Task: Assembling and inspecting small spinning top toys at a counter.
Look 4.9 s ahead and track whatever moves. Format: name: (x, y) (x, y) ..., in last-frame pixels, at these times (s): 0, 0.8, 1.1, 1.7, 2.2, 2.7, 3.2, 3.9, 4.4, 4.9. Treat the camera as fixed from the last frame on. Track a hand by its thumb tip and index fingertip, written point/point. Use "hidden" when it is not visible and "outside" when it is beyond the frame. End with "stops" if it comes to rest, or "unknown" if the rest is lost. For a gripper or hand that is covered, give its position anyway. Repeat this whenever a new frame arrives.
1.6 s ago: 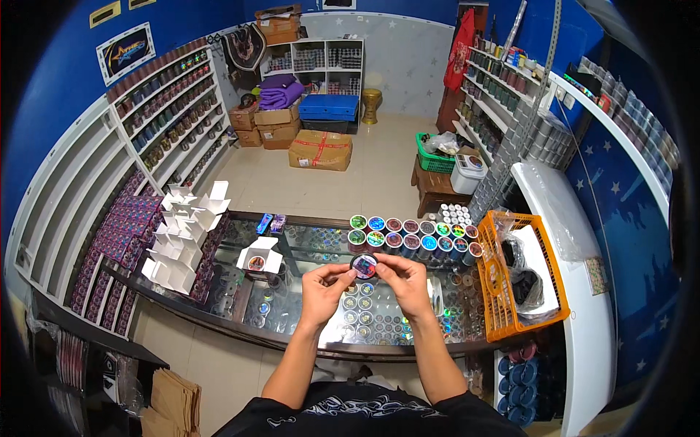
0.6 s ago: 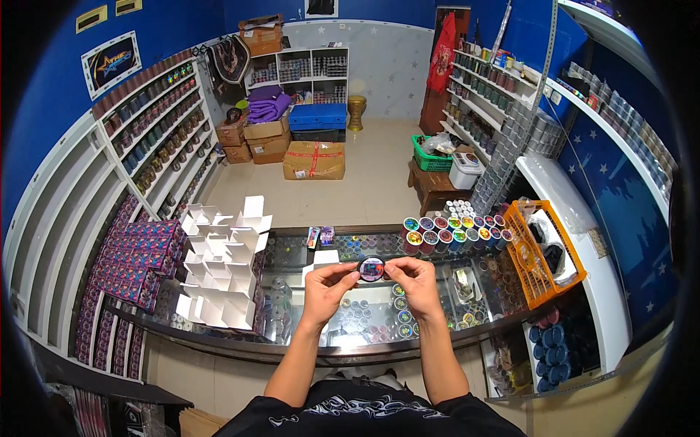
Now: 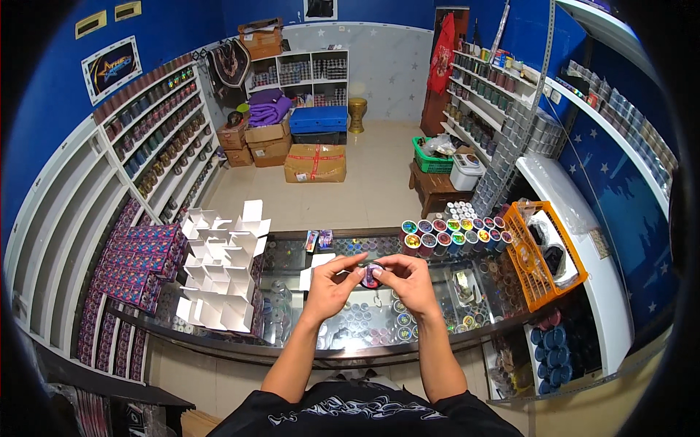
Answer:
round printed keychain: (371, 275) (368, 261) (344, 261) (304, 264) (302, 261) (326, 244) (335, 229) (343, 218) (338, 213) (334, 210)
left hand: (363, 273)/(365, 255) (352, 269)/(353, 264) (328, 269)/(329, 266) (283, 267)/(286, 260) (280, 239)/(289, 226) (305, 218)/(310, 201) (316, 193)/(320, 186) (325, 182)/(328, 178) (332, 170)/(331, 172) (331, 166)/(328, 167)
right hand: (376, 272)/(375, 263) (385, 262)/(382, 261) (362, 259)/(359, 258) (318, 272)/(317, 259) (313, 270)/(312, 264) (332, 256)/(330, 249) (343, 246)/(340, 242) (353, 235)/(349, 234) (347, 230)/(344, 232) (342, 225)/(341, 229)

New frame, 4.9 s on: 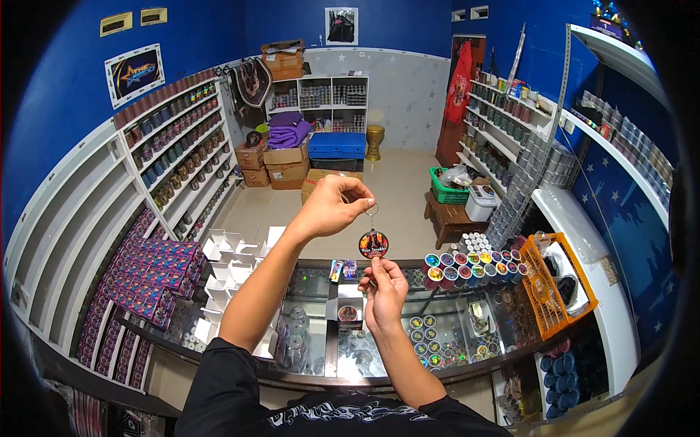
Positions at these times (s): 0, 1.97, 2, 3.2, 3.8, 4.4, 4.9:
round printed keychain: (373, 245) (376, 254) (374, 254) (373, 249) (368, 254) (363, 256) (358, 268)
left hand: (373, 203)/(369, 203) (365, 212)/(363, 214) (366, 213)/(364, 215) (361, 263)/(360, 253) (353, 255)/(356, 248) (355, 263)/(353, 250) (350, 275)/(348, 262)
right hand: (378, 259)/(377, 263) (385, 267)/(382, 262) (385, 267)/(382, 262) (380, 265)/(378, 262) (378, 264)/(383, 250) (375, 262)/(378, 252) (367, 274)/(370, 262)

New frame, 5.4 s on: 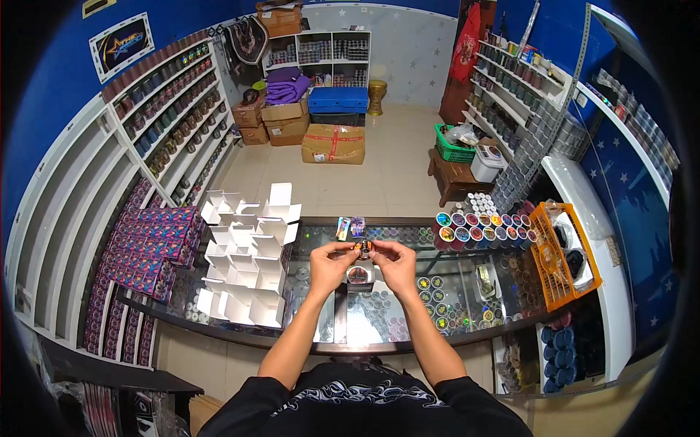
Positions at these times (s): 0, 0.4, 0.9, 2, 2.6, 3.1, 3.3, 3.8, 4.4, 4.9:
round printed keychain: (364, 248) (363, 251) (369, 243) (395, 255) (385, 268) (426, 249) (466, 239) (515, 230) (512, 236) (526, 239)
left hand: (357, 253)/(354, 245) (355, 252)/(353, 246) (360, 246)/(358, 234) (380, 260)/(377, 246) (372, 270)/(373, 255) (413, 253)/(412, 239) (453, 243)/(452, 231) (504, 234)/(502, 223) (501, 238)/(501, 228) (516, 240)/(514, 230)
right hand: (371, 254)/(373, 243) (370, 254)/(372, 245) (380, 243)/(381, 232) (413, 269)/(411, 259) (410, 230)/(408, 228) (454, 237)/(451, 236) (484, 237)/(481, 235) (523, 236)/(519, 217) (514, 243)/(514, 228) (533, 239)/(528, 228)

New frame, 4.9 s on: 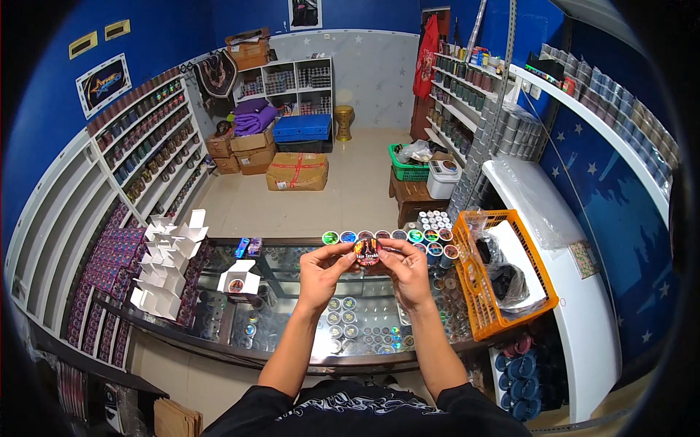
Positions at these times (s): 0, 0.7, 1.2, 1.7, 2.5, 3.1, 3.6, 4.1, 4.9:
round printed keychain: (367, 252) (413, 258) (357, 267) (323, 290) (323, 301) (319, 301) (319, 301) (319, 301) hidden
left hand: (352, 254)/(353, 243) (397, 262)/(397, 257) (345, 273)/(346, 263) (314, 293)/(316, 288) (314, 303)/(315, 300) (301, 295)/(301, 292) (329, 292)/(328, 289) (324, 295)/(323, 291) (364, 291)/(367, 285)
right hand: (382, 253)/(378, 240) (426, 259)/(421, 253) (370, 271)/(366, 264) (333, 291)/(333, 289) (332, 301)/(332, 301) (448, 276)/(447, 275) (503, 290)/(503, 290) (497, 295)/(500, 293) (427, 278)/(423, 274)

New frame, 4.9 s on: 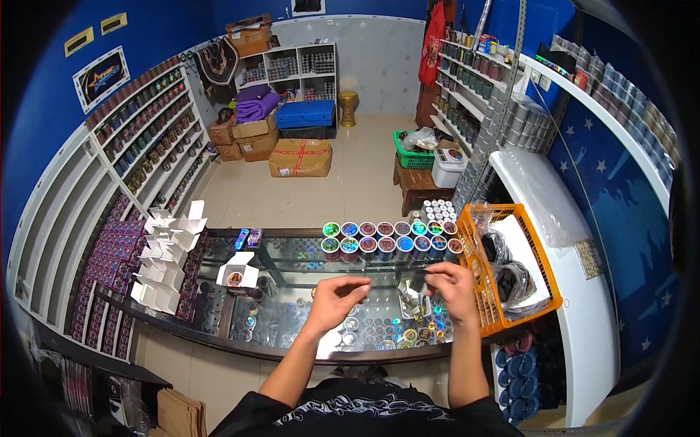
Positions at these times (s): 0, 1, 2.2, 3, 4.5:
small flat black piece: (419, 280) (369, 269) (373, 269) (375, 267) (329, 264)
left hand: (367, 288)/(369, 282) (364, 278)/(363, 271) (368, 276)/(365, 274) (372, 279)/(371, 280) (328, 270)/(326, 268)
right hand: (431, 277)/(428, 273) (375, 280)/(376, 276) (375, 274)/(377, 272) (377, 274)/(379, 273) (496, 254)/(498, 253)

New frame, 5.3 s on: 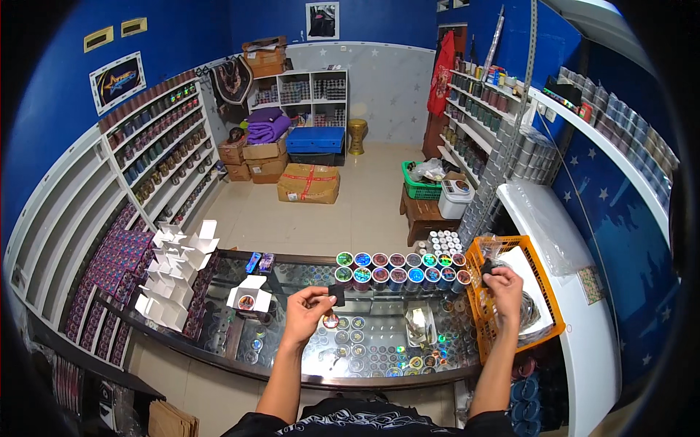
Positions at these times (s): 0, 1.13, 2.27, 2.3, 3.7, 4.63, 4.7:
small flat black piece: (336, 295) (342, 295) (363, 287) (363, 287) (388, 269) (318, 295) (307, 294)
small flat black piece: (488, 268) (370, 311) (381, 313) (381, 313) (405, 303) (360, 302) (351, 305)
left hand: (333, 299)/(330, 294) (345, 300)/(349, 282) (373, 297)/(372, 272) (374, 296)/(372, 271) (404, 292)/(394, 258) (313, 297)/(320, 281) (305, 294)/(309, 283)
right hand: (485, 276)/(489, 274) (371, 315)/(380, 305) (385, 296)/(384, 299) (385, 296)/(384, 298) (403, 310)/(406, 305) (361, 310)/(362, 301) (353, 312)/(353, 300)

